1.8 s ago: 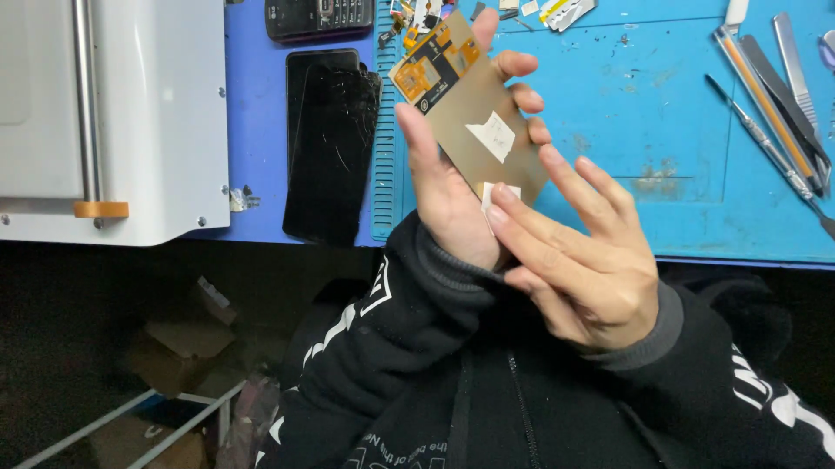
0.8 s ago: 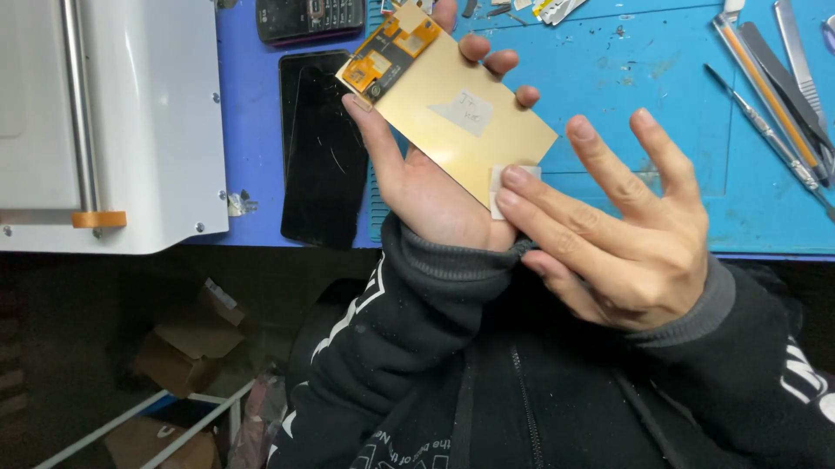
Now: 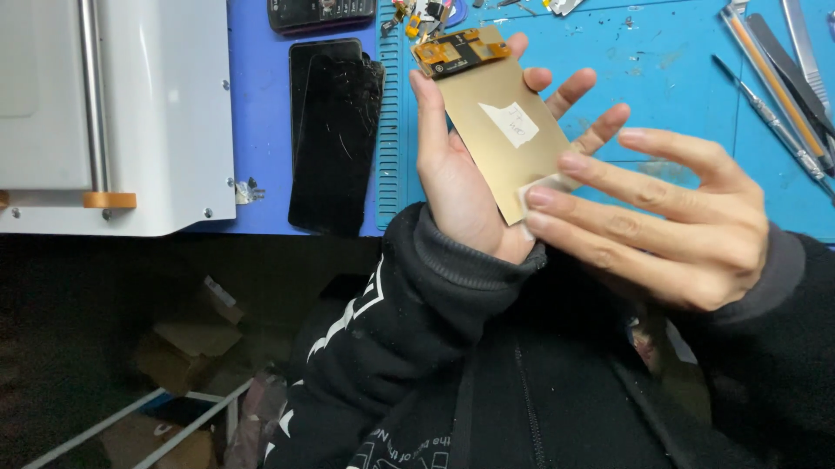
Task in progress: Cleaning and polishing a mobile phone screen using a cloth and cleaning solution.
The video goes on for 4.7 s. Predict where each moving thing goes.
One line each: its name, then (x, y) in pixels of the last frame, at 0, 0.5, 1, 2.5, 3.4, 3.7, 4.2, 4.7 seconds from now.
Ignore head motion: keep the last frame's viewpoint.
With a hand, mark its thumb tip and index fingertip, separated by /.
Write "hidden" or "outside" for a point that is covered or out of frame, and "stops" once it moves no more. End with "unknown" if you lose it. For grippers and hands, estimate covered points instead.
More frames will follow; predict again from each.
phone screen panel with gold back: (496, 124) (507, 123) (518, 112) (493, 107) (517, 126) (522, 130) (541, 138) (547, 140)
small white wipe: (535, 198) (536, 201) (687, 149) (562, 122) (545, 118) (519, 134) (571, 44) (605, 12)
left hand: (410, 89)/(519, 65) (418, 96)/(530, 66) (415, 79)/(552, 34) (406, 98)/(519, 1) (433, 98)/(568, 24) (441, 102)/(571, 38) (466, 111)/(574, 62) (469, 128)/(569, 77)
right hand: (589, 229)/(541, 211) (593, 222)/(550, 204) (716, 164)/(712, 146) (538, 233)/(569, 121) (521, 231)/(563, 102) (515, 237)/(538, 123) (511, 193)/(549, 63) (537, 176)/(571, 54)

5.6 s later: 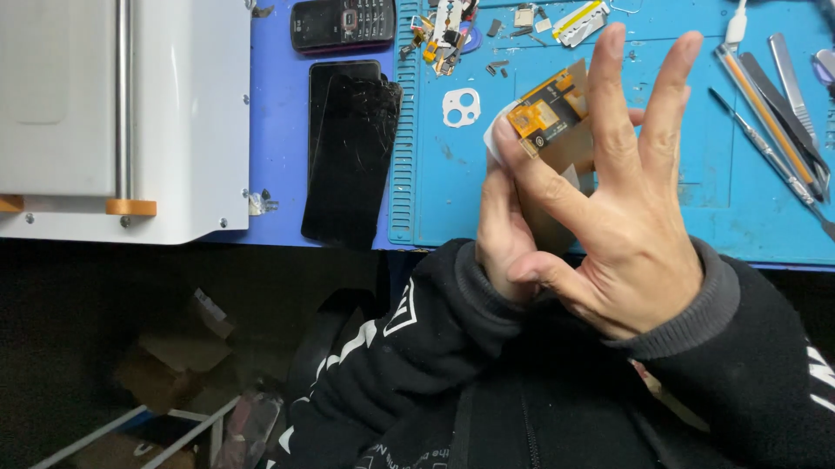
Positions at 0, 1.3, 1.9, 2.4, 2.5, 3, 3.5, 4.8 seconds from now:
phone screen panel with gold back: (551, 154) (557, 163) (554, 158) (539, 161) (537, 161) (537, 180) (527, 188) (507, 192)
small white wipe: (497, 135) (624, 169) (626, 157) (625, 177) (625, 180) (625, 199) (624, 199) (552, 180)
left hand: (487, 141)/(580, 97) (604, 164)/(533, 120) (505, 150)/(512, 139) (471, 150)/(482, 138) (466, 149)/(478, 134) (480, 141)/(475, 142) (466, 154)/(467, 165) (476, 173)/(474, 174)
right hand: (506, 264)/(505, 151) (612, 205)/(624, 157) (627, 189)/(628, 161) (619, 186)/(619, 151) (624, 182)/(628, 152) (633, 209)/(639, 184) (653, 217)/(639, 195) (592, 206)/(568, 182)

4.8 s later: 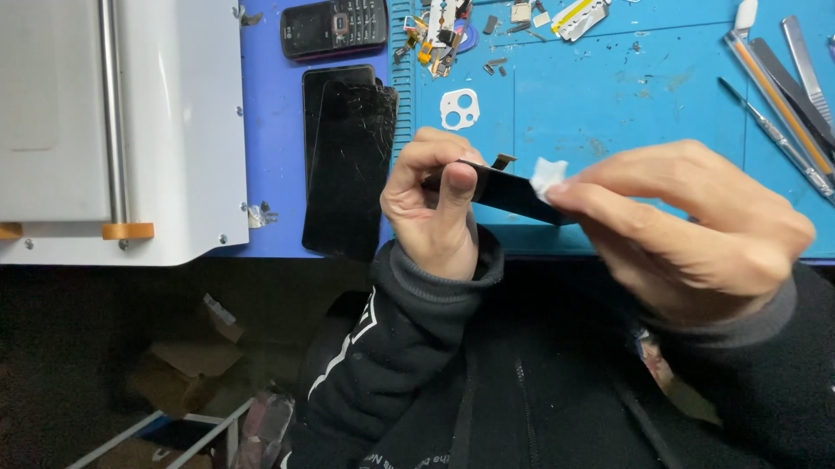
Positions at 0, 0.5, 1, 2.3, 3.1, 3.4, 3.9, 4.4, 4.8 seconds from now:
phone screen panel with gold back: (502, 190) (507, 194) (507, 185) (496, 186) (517, 205) (506, 165) (624, 141) (591, 146) (594, 146)
small white wipe: (548, 177) (578, 188) (579, 173) (532, 167) (643, 215) (612, 232) (704, 157) (719, 138) (677, 163)
left hand: (469, 172)/(468, 172) (468, 176)/(470, 173) (467, 162)/(467, 156) (463, 161)/(464, 156) (449, 158)/(456, 164) (403, 121)/(435, 128) (614, 208)/(572, 64) (640, 186)/(569, 65) (646, 183)/(582, 68)
right hand: (592, 202)/(564, 180) (616, 208)/(583, 188) (627, 203)/(601, 175) (579, 198)/(568, 173) (677, 221)/(673, 202) (650, 220)/(657, 203) (753, 143)/(757, 129) (795, 132)/(813, 122) (700, 179)/(716, 143)

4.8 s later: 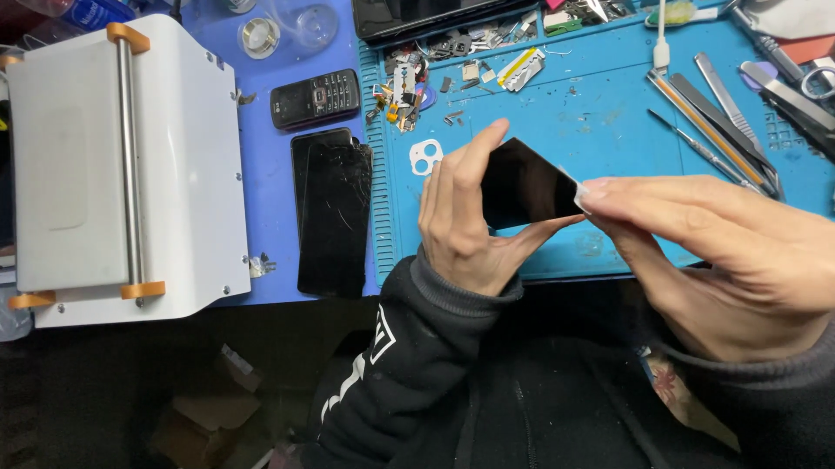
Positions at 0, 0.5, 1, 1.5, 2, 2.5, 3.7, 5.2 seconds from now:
phone screen panel with gold back: (524, 185) (521, 185) (523, 194) (518, 202) (449, 177) (458, 188) (449, 191) (488, 179)
small white wipe: (579, 195) (569, 188) (534, 161) (516, 158) (582, 197) (513, 211) (466, 189) outside
left hand: (579, 211)/(496, 126) (573, 210)/(498, 132) (577, 212)/(502, 137) (564, 210)/(498, 140) (517, 190)/(440, 140) (501, 181)/(447, 150) (403, 183)/(459, 162) (445, 174)/(445, 173)
right hand: (604, 207)/(599, 178) (593, 204)/(585, 171) (566, 184)/(562, 153) (552, 181)/(549, 149) (612, 208)/(614, 182) (538, 224)/(525, 211) (509, 219)/(476, 197) outside

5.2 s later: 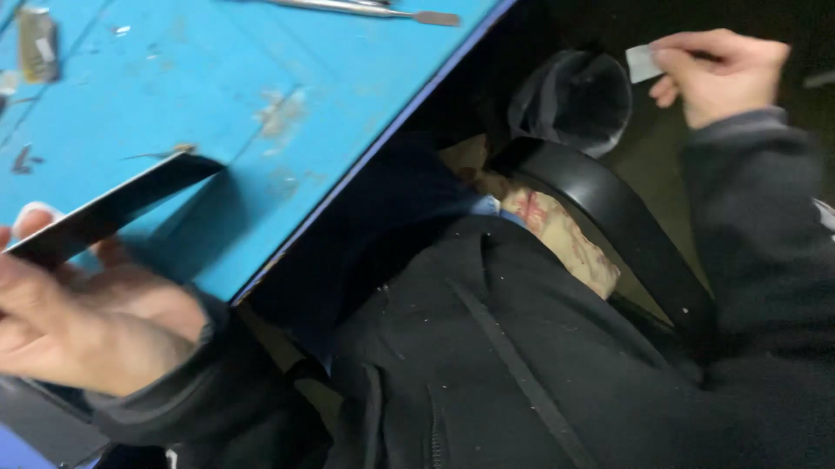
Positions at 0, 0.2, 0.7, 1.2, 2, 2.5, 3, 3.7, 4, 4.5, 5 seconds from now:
phone screen panel with gold back: (111, 211) (136, 206) (131, 212) (79, 164) outside (24, 231) (59, 212) (63, 219) (59, 222) (67, 222) (61, 219)
small white wipe: (643, 63) (622, 119) hidden hidden hidden hidden hidden hidden hidden hidden hidden
white cloth with zigzag edges: outside outside outside outside outside outside outside outside outside outside (258, 25)
left hand: (9, 268)/(34, 254) (54, 266)/(61, 238) (14, 273)/(28, 250) outside (66, 335)/(22, 155) outside/(39, 78) outside/(1, 109) outside/(19, 110) outside/(23, 114) outside/(38, 115) outside/(35, 115)
right hand: (666, 59)/(661, 53) (635, 110)/(636, 101) (641, 106)/(642, 103) (487, 106)/(471, 70) outside outside outside outside outside outside outside

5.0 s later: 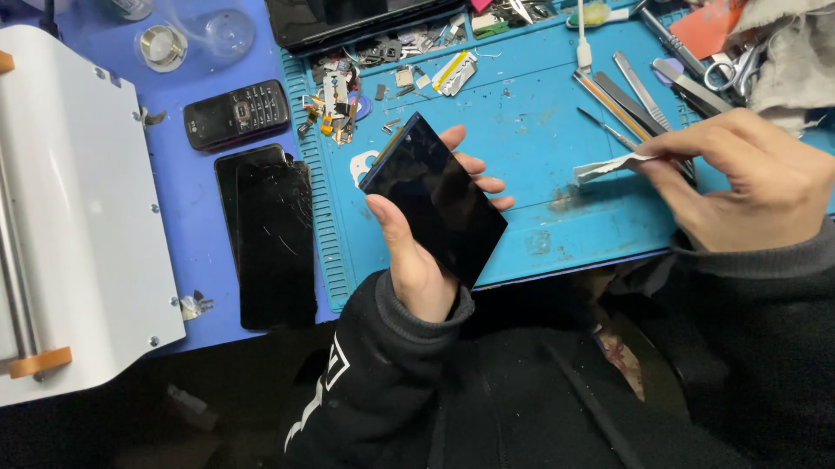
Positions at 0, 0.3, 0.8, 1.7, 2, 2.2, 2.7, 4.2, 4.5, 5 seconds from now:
phone screen panel with gold back: (434, 199) (435, 197) (436, 197) (436, 200) (428, 201) (430, 201) (403, 190) (392, 198) (391, 199) (443, 170)
white cloth with zigzag edges: (611, 165) (601, 152) (595, 157) (594, 163) (596, 151) (544, 170) (447, 208) (451, 195) (463, 199) (507, 161)
left hand: (363, 201)/(452, 134) (362, 201)/(452, 137) (364, 200)/(454, 139) (367, 202)/(456, 142) (357, 204)/(445, 137) (344, 197)/(440, 137) (321, 193)/(430, 139) (311, 195)/(423, 136) (303, 208)/(406, 127) (361, 199)/(436, 116)
right hand: (649, 151)/(650, 133) (641, 158)/(654, 122) (590, 163)/(586, 130) (593, 158)/(602, 143) (625, 152)/(638, 143) (571, 167)/(583, 145) (449, 303)/(438, 218) (448, 312)/(440, 202) (465, 279)/(454, 209) (531, 213)/(512, 174)

